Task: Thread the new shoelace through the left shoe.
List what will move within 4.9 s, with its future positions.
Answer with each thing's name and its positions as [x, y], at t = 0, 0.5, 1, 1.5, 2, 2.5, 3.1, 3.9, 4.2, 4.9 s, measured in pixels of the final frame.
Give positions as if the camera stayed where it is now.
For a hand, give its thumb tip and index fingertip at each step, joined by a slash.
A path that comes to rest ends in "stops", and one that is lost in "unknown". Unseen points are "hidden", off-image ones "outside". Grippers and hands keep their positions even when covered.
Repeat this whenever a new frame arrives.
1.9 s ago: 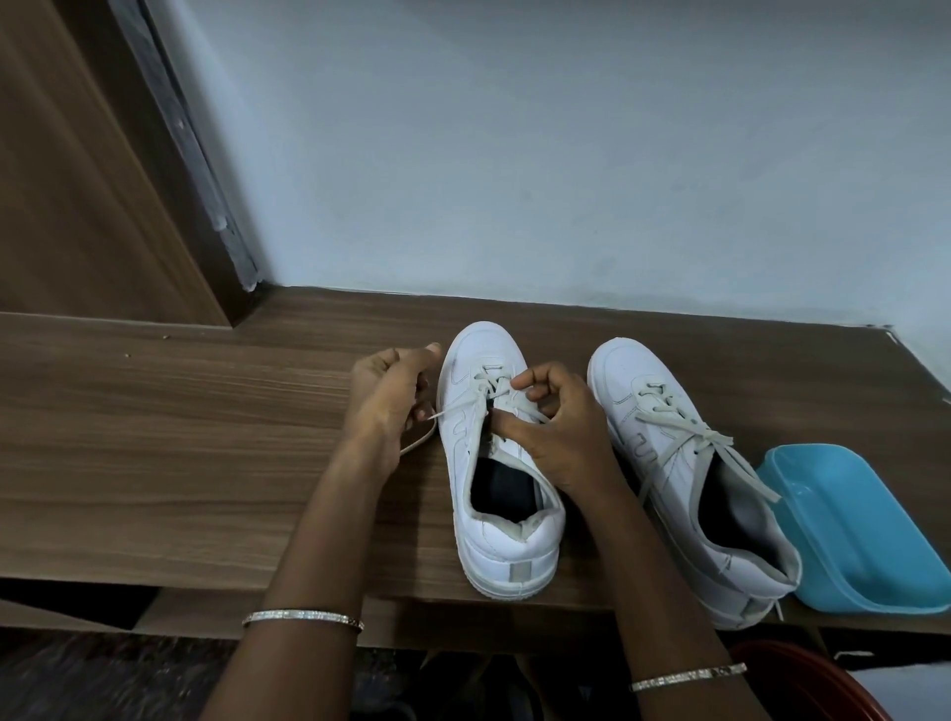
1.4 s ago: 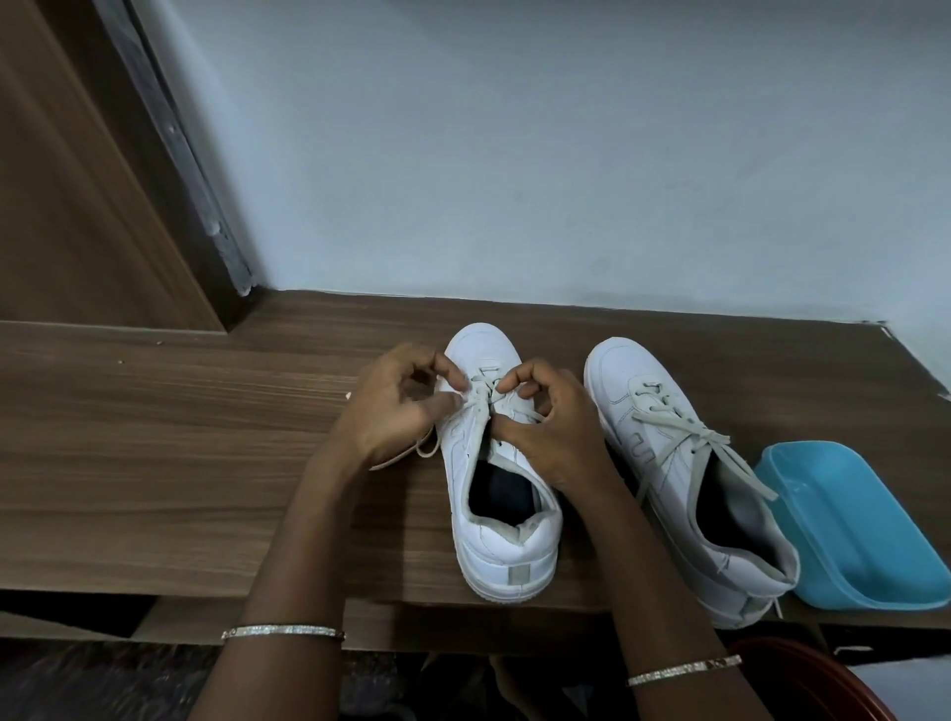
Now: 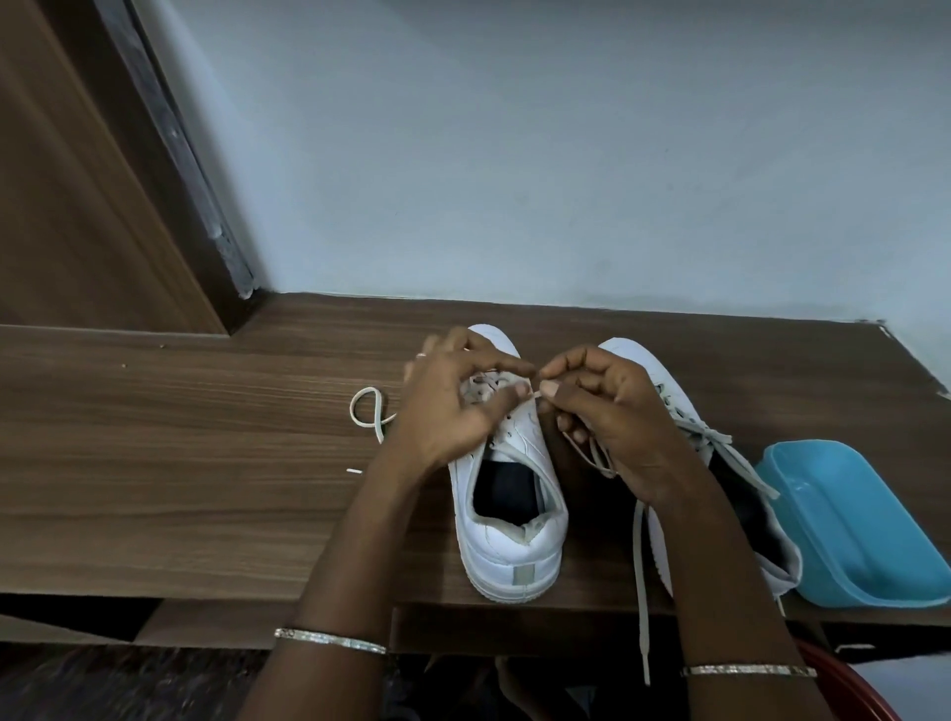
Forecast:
white shoelace: [535, 394] [579, 334] [521, 337] [532, 365] [508, 380] [488, 405] [486, 391] [438, 424] [429, 445] [423, 431]
left hand: [526, 384]/[529, 370] [496, 369]/[507, 383] [411, 365]/[414, 360] [509, 369]/[511, 334] [506, 416]/[480, 418] [471, 420]/[472, 419] [467, 400]/[474, 413] [376, 330]/[383, 340] [474, 414]/[465, 434] [424, 350]/[401, 371]
right hand: [545, 388]/[545, 381] [662, 318]/[656, 302] [684, 315]/[682, 289] [632, 321]/[616, 288] [527, 375]/[530, 370] [503, 423]/[502, 418] [488, 417]/[488, 415] [490, 422]/[496, 392] [491, 419]/[508, 358] [484, 422]/[508, 361]

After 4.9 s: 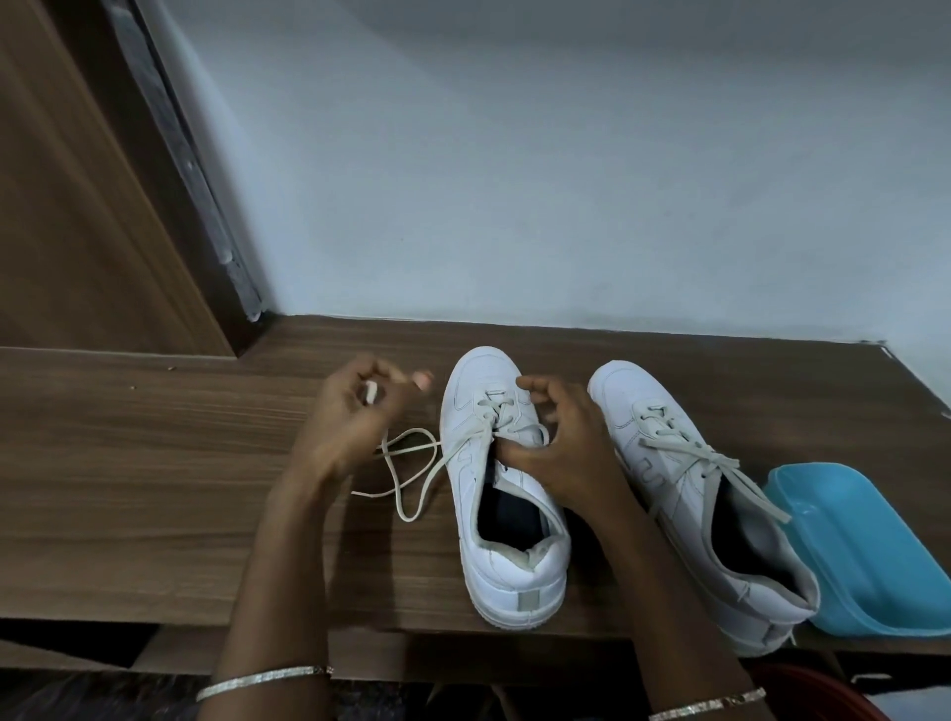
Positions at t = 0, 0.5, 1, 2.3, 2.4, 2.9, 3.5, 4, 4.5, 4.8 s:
white shoelace: [428, 453] [409, 438] [428, 453] [421, 466] [414, 466] [436, 462] [494, 414] [489, 416] [498, 408] [487, 400]
left hand: [429, 373]/[406, 394] [376, 352]/[372, 381] [422, 381]/[400, 408] [425, 383]/[435, 377] [411, 368]/[429, 356] [460, 379]/[484, 344] [416, 395]/[417, 394] [484, 362]/[490, 343] [495, 377]/[501, 382] [419, 354]/[425, 377]
right hand: [488, 445]/[511, 383] [492, 449]/[508, 391] [490, 449]/[503, 397] [497, 436]/[515, 392] [500, 430]/[510, 383] [453, 404]/[474, 426] [663, 334]/[646, 347] [523, 373]/[517, 395] [539, 378]/[536, 409] [568, 379]/[555, 387]

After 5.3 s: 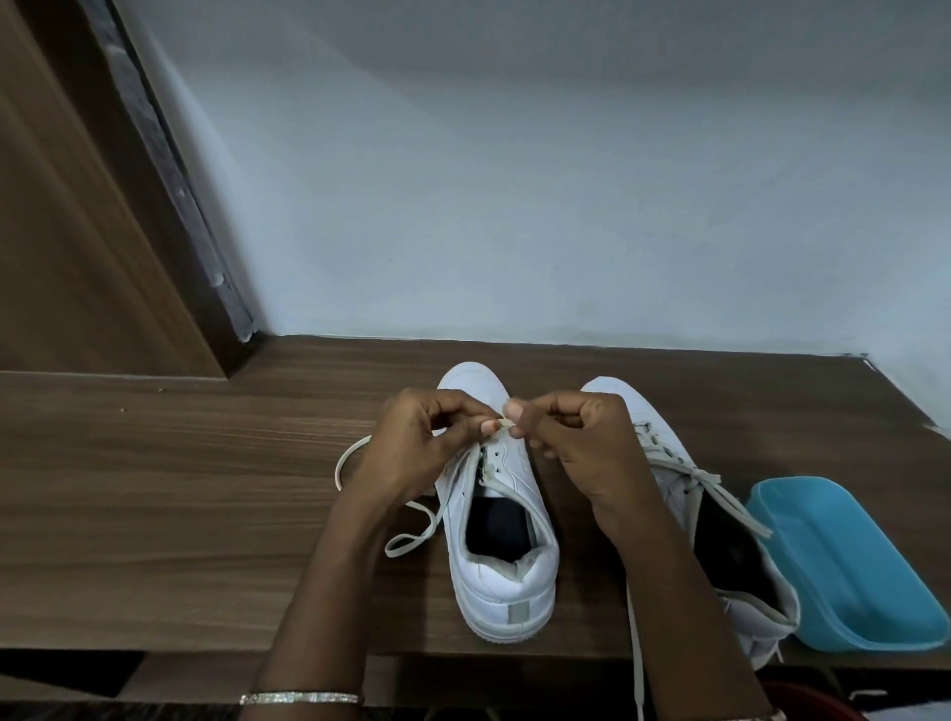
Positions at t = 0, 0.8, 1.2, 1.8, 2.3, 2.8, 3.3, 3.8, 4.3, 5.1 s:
white shoelace: [490, 428] [496, 434] [498, 447] [496, 441] [502, 440] [512, 447] [513, 437] [531, 449] [520, 429] [544, 451]
left hand: [492, 420]/[497, 419] [485, 407]/[479, 422] [487, 434]/[479, 446] [491, 437]/[484, 448] [520, 477]/[486, 406] [519, 503]/[464, 391] [512, 491]/[469, 399] [514, 492]/[469, 398] [509, 494]/[468, 398] [497, 457]/[478, 412]
right hand: [510, 404]/[512, 417] [509, 463]/[516, 457] [511, 457]/[509, 457] [523, 436]/[510, 451] [547, 423]/[536, 428] [604, 388]/[597, 390] [566, 399]/[558, 411] [601, 394]/[589, 397] [549, 405]/[545, 426] [631, 392]/[609, 395]

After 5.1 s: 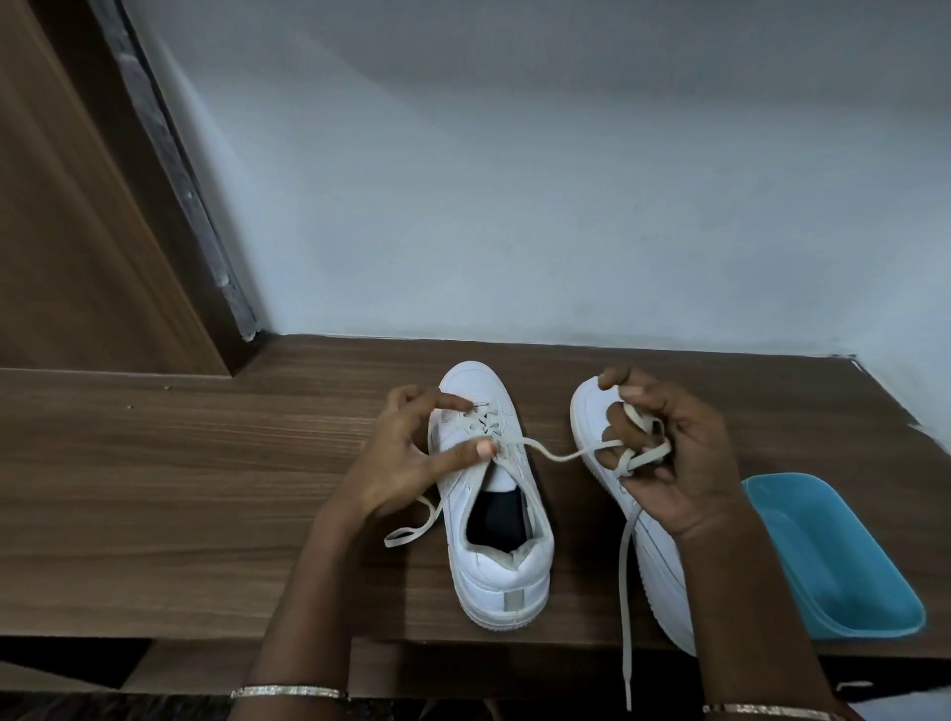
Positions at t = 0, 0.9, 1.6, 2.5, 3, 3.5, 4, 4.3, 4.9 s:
white shoelace: [541, 447] [499, 450] [524, 444] [520, 443] [511, 430] [539, 441] [540, 441] [529, 456] [477, 449]
left hand: [496, 453]/[477, 410] [447, 435]/[464, 460] [500, 479]/[465, 465] [478, 397]/[486, 409] [471, 387]/[480, 403] [507, 461]/[503, 474] [519, 456]/[491, 425] [500, 478]/[467, 454] [471, 472]/[460, 465]
right hand: [624, 391]/[603, 394] [523, 448]/[526, 463] [543, 421]/[538, 404] [565, 393]/[570, 394] [606, 380]/[604, 383] [668, 368]/[662, 350] [676, 346]/[660, 340] [554, 375]/[542, 372] [479, 459]/[479, 459]

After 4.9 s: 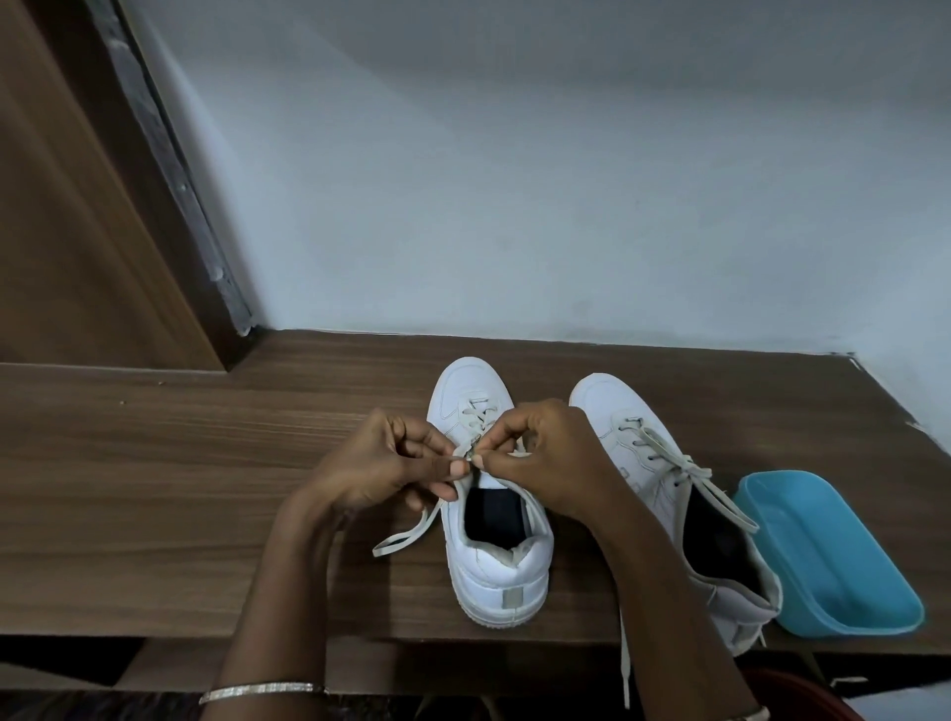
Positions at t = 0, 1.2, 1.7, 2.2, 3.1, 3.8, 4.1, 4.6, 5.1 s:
white shoelace: [475, 446] [444, 440] [445, 457] [434, 455] [420, 463] [430, 503] [419, 505] [429, 487] [414, 482]
left hand: [470, 469]/[458, 463] [372, 383]/[383, 390] [429, 447]/[403, 476] [359, 357]/[344, 395] [357, 370]/[329, 407] [436, 500]/[427, 505] [406, 473]/[402, 512] [466, 460]/[456, 463] [437, 420]/[439, 423]
right hand: [478, 457]/[478, 456] [469, 478]/[484, 426] [479, 481]/[492, 417] [481, 483]/[493, 421] [481, 482]/[495, 424] [481, 479]/[498, 439] [481, 475]/[497, 438] [477, 483]/[490, 436] [480, 469]/[482, 425]

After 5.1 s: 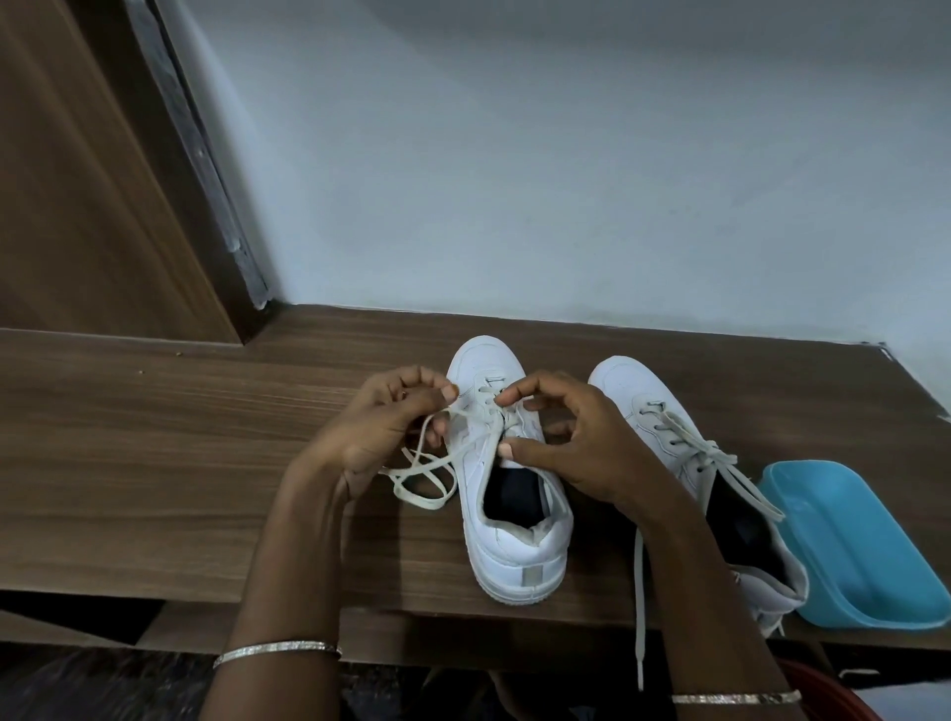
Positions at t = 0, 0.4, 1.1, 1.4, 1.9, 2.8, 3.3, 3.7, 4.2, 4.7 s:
white shoelace: [431, 458] [431, 401] [461, 412] [464, 413] [493, 410] [488, 409] [500, 417] [504, 416] [514, 419] [534, 428]
left hand: [455, 396]/[457, 399] [417, 354]/[439, 309] [425, 376]/[426, 365] [416, 377]/[415, 378] [494, 374]/[509, 386] [508, 420]/[511, 424] [510, 437]/[516, 434] [518, 433]/[516, 430] [533, 467]/[510, 388] [526, 476]/[492, 363]
right hand: [498, 448]/[501, 403] [449, 389]/[455, 385] [621, 316]/[601, 344] [639, 333]/[610, 331] [493, 392]/[518, 394] [528, 442]/[536, 437] [532, 439]/[538, 436] [548, 430]/[540, 431] [565, 403]/[562, 407] [634, 367]/[622, 368]

